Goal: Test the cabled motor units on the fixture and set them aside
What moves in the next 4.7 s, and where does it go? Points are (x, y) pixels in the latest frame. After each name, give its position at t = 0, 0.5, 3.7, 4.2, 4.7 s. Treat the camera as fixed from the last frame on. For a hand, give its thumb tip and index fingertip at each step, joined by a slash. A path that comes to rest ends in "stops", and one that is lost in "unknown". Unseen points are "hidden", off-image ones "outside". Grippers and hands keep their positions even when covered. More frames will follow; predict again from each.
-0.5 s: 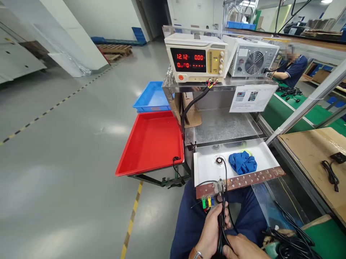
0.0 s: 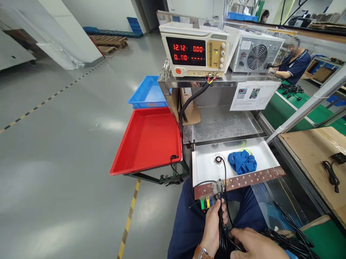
motor unit with black cable: (222, 219) (220, 202) (344, 206) outside outside
right hand: (234, 253)/(231, 242) (217, 163)/(217, 158) outside outside unknown

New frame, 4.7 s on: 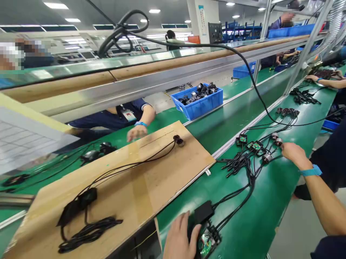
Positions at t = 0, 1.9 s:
motor unit with black cable: (208, 219) outside
left hand: (195, 225)/(189, 212) outside/(169, 251)
right hand: (284, 150)/(282, 150) (261, 249)/(242, 227)

